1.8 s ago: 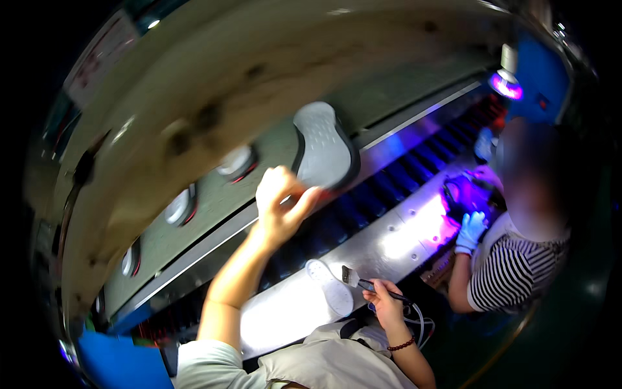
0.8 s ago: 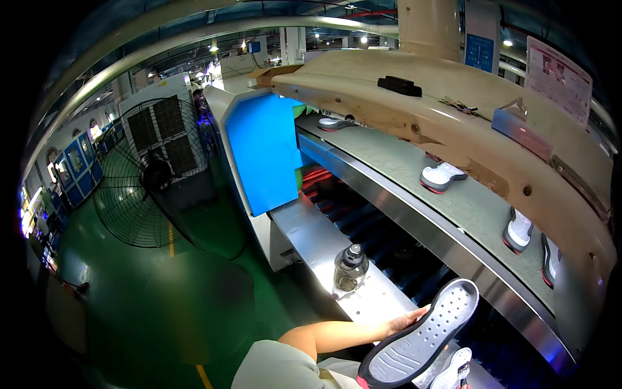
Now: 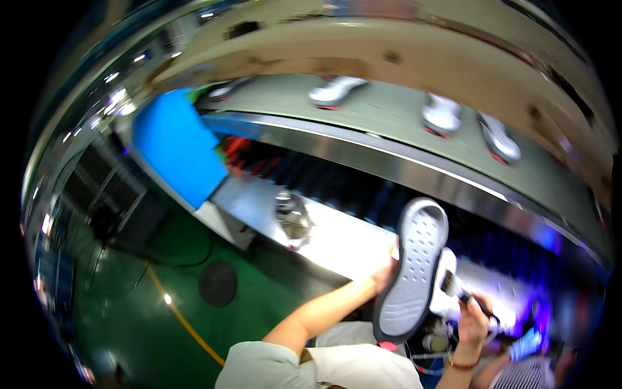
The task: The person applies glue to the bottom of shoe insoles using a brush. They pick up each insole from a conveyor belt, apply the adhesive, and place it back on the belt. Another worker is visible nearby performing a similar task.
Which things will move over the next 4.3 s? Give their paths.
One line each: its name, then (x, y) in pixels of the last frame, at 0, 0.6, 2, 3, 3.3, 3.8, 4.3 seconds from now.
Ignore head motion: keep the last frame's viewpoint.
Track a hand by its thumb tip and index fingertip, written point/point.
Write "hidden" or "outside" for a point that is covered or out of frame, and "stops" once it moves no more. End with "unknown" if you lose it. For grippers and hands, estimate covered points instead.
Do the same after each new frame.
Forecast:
gray shoe sole with black rim and red tip: (413, 272) (430, 294) (435, 261) (439, 232) (467, 232) (488, 238) (494, 239)
black-handled glue brush with hose: (468, 300) (476, 270) (480, 290) (465, 325) (477, 320) (463, 329) (471, 315)
left hand: (393, 234)/(424, 246) (417, 251)/(451, 273) (410, 219)/(443, 229) (411, 189)/(445, 192) (423, 193)/(472, 208) (438, 252)/(461, 248) (448, 243)/(468, 245)
right hand: (470, 304)/(474, 293) (471, 267)/(471, 262) (467, 295)/(468, 285) (455, 333)/(458, 320) (478, 321)/(479, 313) (451, 327)/(458, 318) (462, 320)/(463, 312)

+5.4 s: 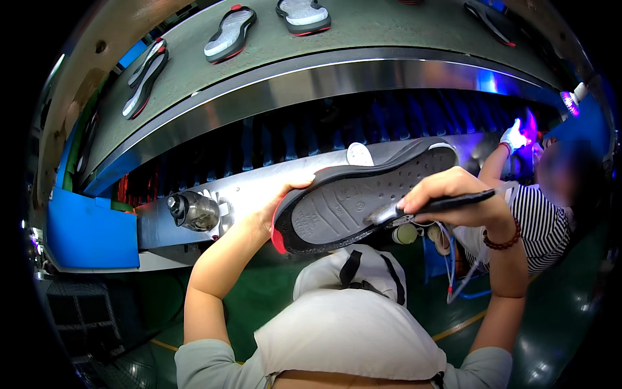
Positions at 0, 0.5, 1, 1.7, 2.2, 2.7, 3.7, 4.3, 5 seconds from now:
gray shoe sole with black rim and red tip: (362, 199) (354, 183) (361, 177) (358, 175) (330, 138) (330, 125) (407, 190) (392, 203) (379, 197)
black-handled glue brush with hose: (430, 205) (409, 184) (378, 202) (412, 185) (411, 234) (421, 224) (432, 227) (454, 219) (469, 208)
left hand: (310, 183)/(339, 181) (314, 150)/(361, 164) (324, 158)/(367, 167) (310, 149)/(357, 150) (272, 128)/(339, 107) (267, 122)/(336, 98) (379, 183)/(384, 189) (362, 188)/(358, 188) (333, 190)/(334, 188)
right hand: (422, 225)/(413, 216) (399, 190)/(397, 179) (371, 195)/(372, 187) (395, 199)/(391, 187) (402, 234)/(404, 221) (410, 236)/(409, 222) (424, 244)/(416, 238) (446, 231)/(441, 223) (460, 217)/(453, 207)

